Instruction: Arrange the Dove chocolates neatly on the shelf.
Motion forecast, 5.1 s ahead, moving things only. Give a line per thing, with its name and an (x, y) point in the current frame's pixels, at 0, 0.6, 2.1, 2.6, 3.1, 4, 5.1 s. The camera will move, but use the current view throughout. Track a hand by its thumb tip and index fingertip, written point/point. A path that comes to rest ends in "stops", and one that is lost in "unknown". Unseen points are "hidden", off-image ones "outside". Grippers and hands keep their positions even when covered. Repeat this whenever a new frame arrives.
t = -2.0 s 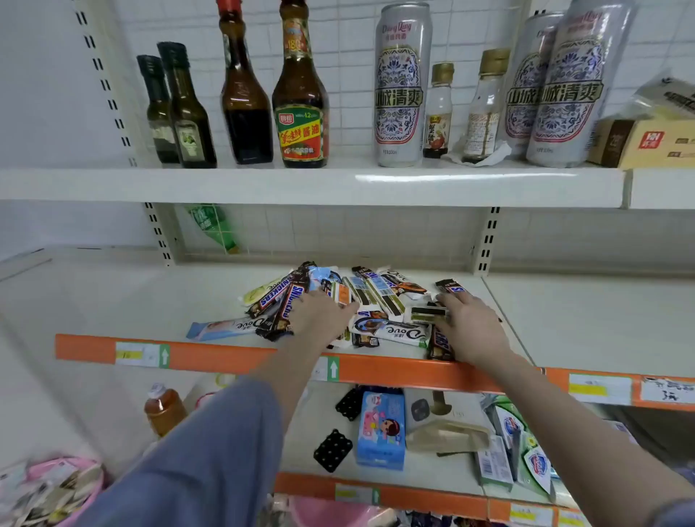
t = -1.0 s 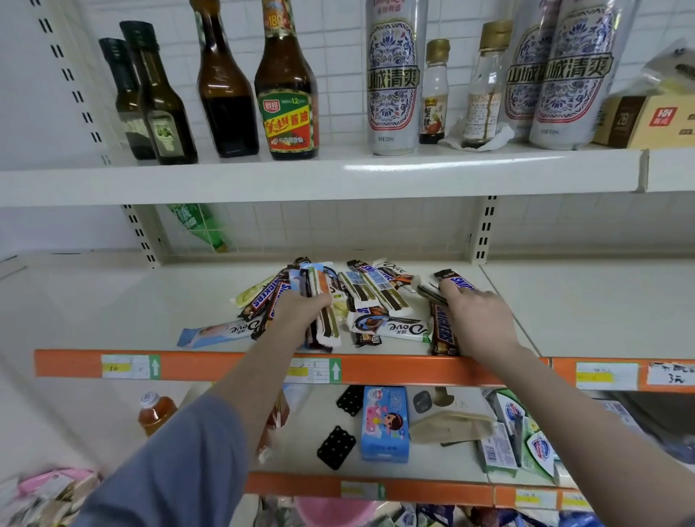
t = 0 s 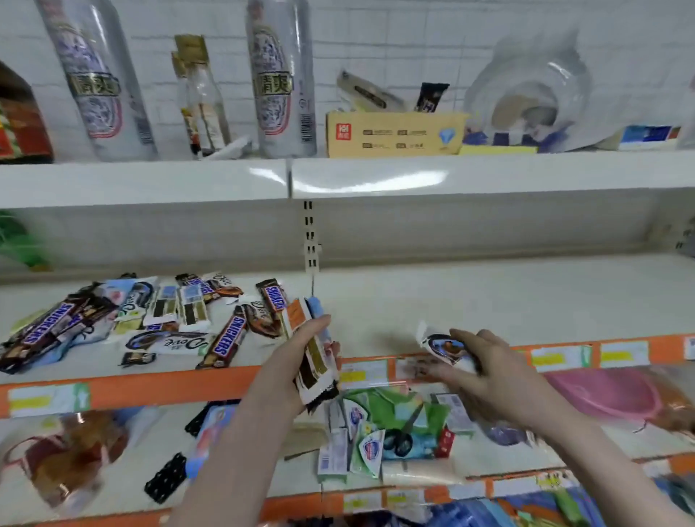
white Dove bar with blue swirl: (447, 348) (465, 287) (411, 305) (361, 272) (352, 269) (363, 269) (363, 269)
light blue Dove bar: (316, 311) (370, 279) (347, 301) (345, 300) (350, 300) (408, 301) (436, 305)
white Dove bar with orange swirl: (308, 353) (365, 310) (340, 313) (337, 312) (342, 311) (389, 309) (400, 314)
brown Snickers bar: (321, 398) (381, 344) (360, 337) (359, 335) (364, 338) (400, 306) hidden
left hand: (335, 318)/(336, 328) (380, 278)/(383, 292) (346, 288)/(349, 289) (341, 289)/(348, 290) (345, 290)/(355, 293) (393, 287)/(403, 287) (414, 298)/(405, 292)
right hand: (431, 365)/(442, 327) (457, 307)/(470, 296) (423, 313)/(412, 295) (372, 276)/(372, 268) (361, 273)/(364, 269) (409, 298)/(410, 301) (452, 309)/(437, 287)

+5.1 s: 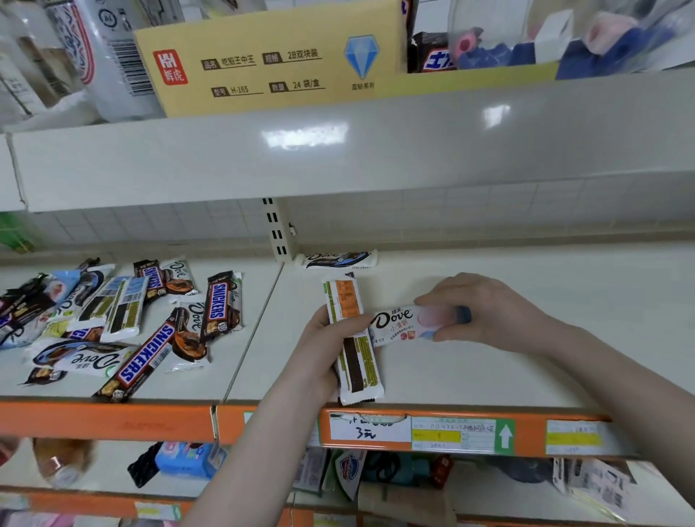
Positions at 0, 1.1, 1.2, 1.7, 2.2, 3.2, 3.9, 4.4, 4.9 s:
light blue Dove bar: (418, 322) (412, 259) (409, 258) (424, 258) stops
white Dove bar with orange swirl: (353, 340) (341, 335) (342, 333) (363, 301) (380, 310) (534, 262) (499, 252) stops
brown Snickers bar: hidden (357, 376) (357, 375) (328, 324) (319, 342) (553, 330) (546, 316) (522, 308) (613, 312)
left hand: (374, 320)/(366, 306) (306, 294)/(340, 299) (305, 291)/(338, 297) (352, 293)/(351, 288) (346, 307)/(344, 307) (486, 299)/(493, 299) (450, 276)/(481, 284) (427, 277)/(465, 277) (509, 280)/(523, 292)
right hand: (433, 335)/(417, 300) (430, 261)/(433, 254) (423, 258)/(437, 263) (404, 324)/(386, 303) (398, 333)/(392, 299) (582, 273)/(571, 260) (545, 260)/(536, 257) (545, 257)/(538, 254) (607, 334)/(598, 310)

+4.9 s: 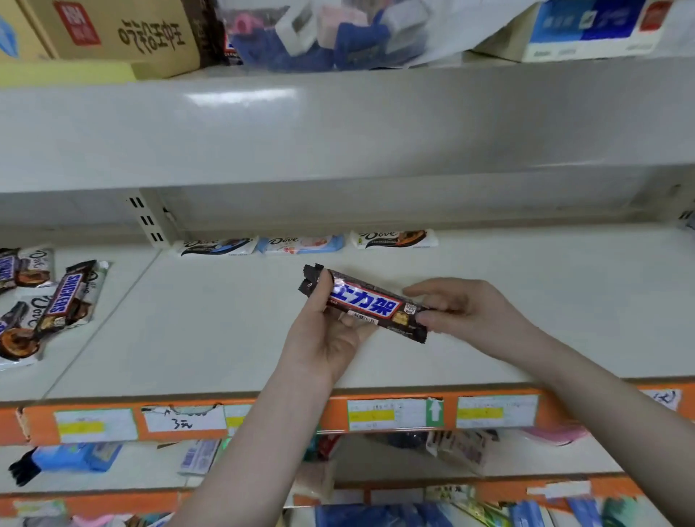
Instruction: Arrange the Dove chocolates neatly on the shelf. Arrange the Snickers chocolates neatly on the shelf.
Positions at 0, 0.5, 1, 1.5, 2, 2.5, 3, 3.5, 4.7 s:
brown Snickers bar: (365, 302) (478, 289) (469, 236) (465, 234) (466, 236) (480, 233) stops
brown Snickers bar: (67, 297) (67, 297) (67, 297) (67, 297) (67, 297) (67, 297) (67, 297) (73, 296) (19, 335)
white Dove bar with orange swirl: (26, 329) (26, 329) (26, 329) (26, 329) (26, 329) (26, 329) (26, 329) (22, 319) outside
left hand: (338, 269)/(354, 280) (476, 279)/(474, 283) (454, 304)/(429, 286) (455, 305)/(429, 283) (430, 308)/(398, 285) (150, 416)/(118, 380) outside (52, 334)/(3, 315) outside
right hand: (416, 318)/(405, 296) (524, 303)/(506, 268) (506, 240)/(493, 229) (497, 237)/(484, 232) (497, 246)/(491, 234) (247, 368)/(261, 338) (34, 348)/(68, 318) (60, 291)/(111, 280) (40, 331)/(23, 318)

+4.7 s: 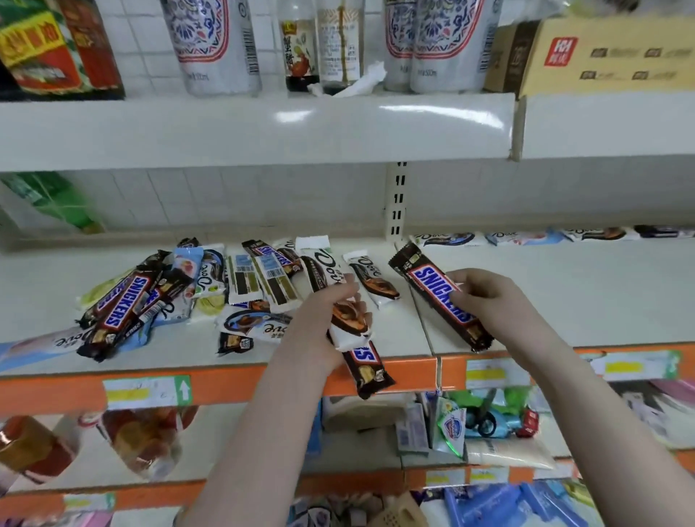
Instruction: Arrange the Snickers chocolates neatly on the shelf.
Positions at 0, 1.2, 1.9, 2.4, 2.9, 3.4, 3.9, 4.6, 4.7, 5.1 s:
brown Snickers bar: (441, 296) outside outside outside outside (687, 236) outside stops
white Dove bar with orange swirl: (336, 293) (659, 285) outside outside outside outside outside outside outside outside
brown Snickers bar: (359, 355) outside outside outside outside outside outside outside outside outside
left hand: (365, 286)/(363, 282) (681, 271)/(683, 278) outside outside outside outside outside outside outside outside/(680, 267)
right hand: (452, 293)/(436, 282) outside outside outside outside outside/(690, 226) outside outside outside outside

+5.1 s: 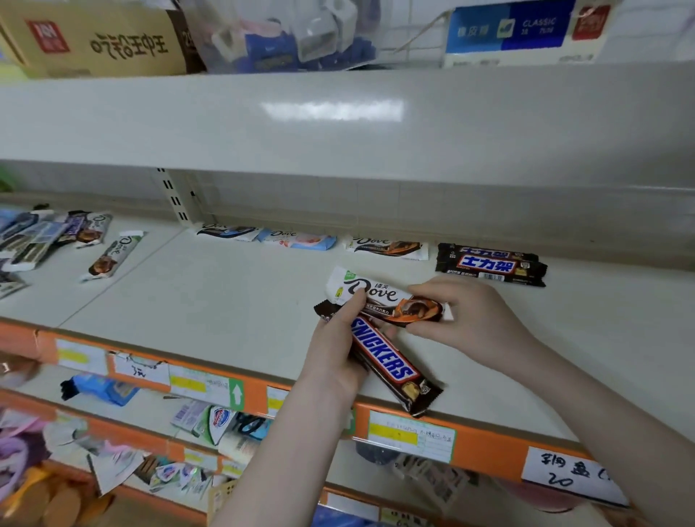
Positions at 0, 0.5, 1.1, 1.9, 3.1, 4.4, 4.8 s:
white Dove bar with orange swirl: (389, 301) (388, 266) (377, 254) (372, 253) (380, 254) stops
brown Snickers bar: (381, 358) (357, 341) (344, 339) (343, 325) (460, 319) (478, 279) (473, 281)
left hand: (377, 294)/(378, 296) (329, 283)/(330, 291) (306, 278)/(306, 285) (280, 260)/(298, 268) (432, 305)/(429, 302) (439, 323)/(425, 300) (430, 321)/(412, 300)
right hand: (404, 324)/(400, 286) (415, 283)/(400, 257) (395, 261)/(397, 258) (392, 250)/(388, 236) (483, 355)/(478, 310) (515, 290)/(511, 266) (518, 289)/(516, 263)

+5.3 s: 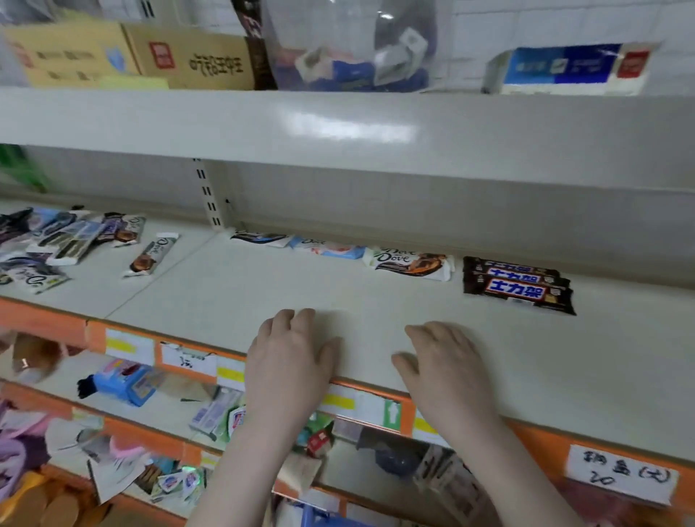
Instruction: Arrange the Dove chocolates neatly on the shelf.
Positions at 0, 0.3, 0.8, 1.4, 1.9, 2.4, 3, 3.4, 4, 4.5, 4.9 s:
white Dove bar with brown swirl: (152, 254) (152, 254) (152, 254) (137, 247) (133, 257) (130, 260) (98, 266) (87, 259) (290, 290) (399, 280) (406, 272)
white Dove bar with blue swirl: (30, 273) (30, 273) (30, 273) (52, 274) (40, 261) outside outside (40, 281) (236, 298) (303, 297) (300, 295)
left hand: (332, 334)/(312, 305) (140, 328)/(127, 299) (56, 274)/(29, 252) (57, 267)/(0, 236) (41, 260)/(33, 259) outside (2, 259)/outside (41, 248)/(60, 254) (258, 280)/(258, 273) (317, 269)/(317, 274) (315, 269)/(314, 274)
right hand: (395, 346)/(402, 328) (212, 332)/(234, 305) (121, 264)/(145, 257) (125, 260)/(138, 240) (120, 270)/(138, 246) (121, 272)/(142, 257) (89, 259)/(91, 252) (73, 254)/(75, 246) (286, 296)/(288, 273) (404, 299)/(404, 266) (412, 287)/(413, 260)

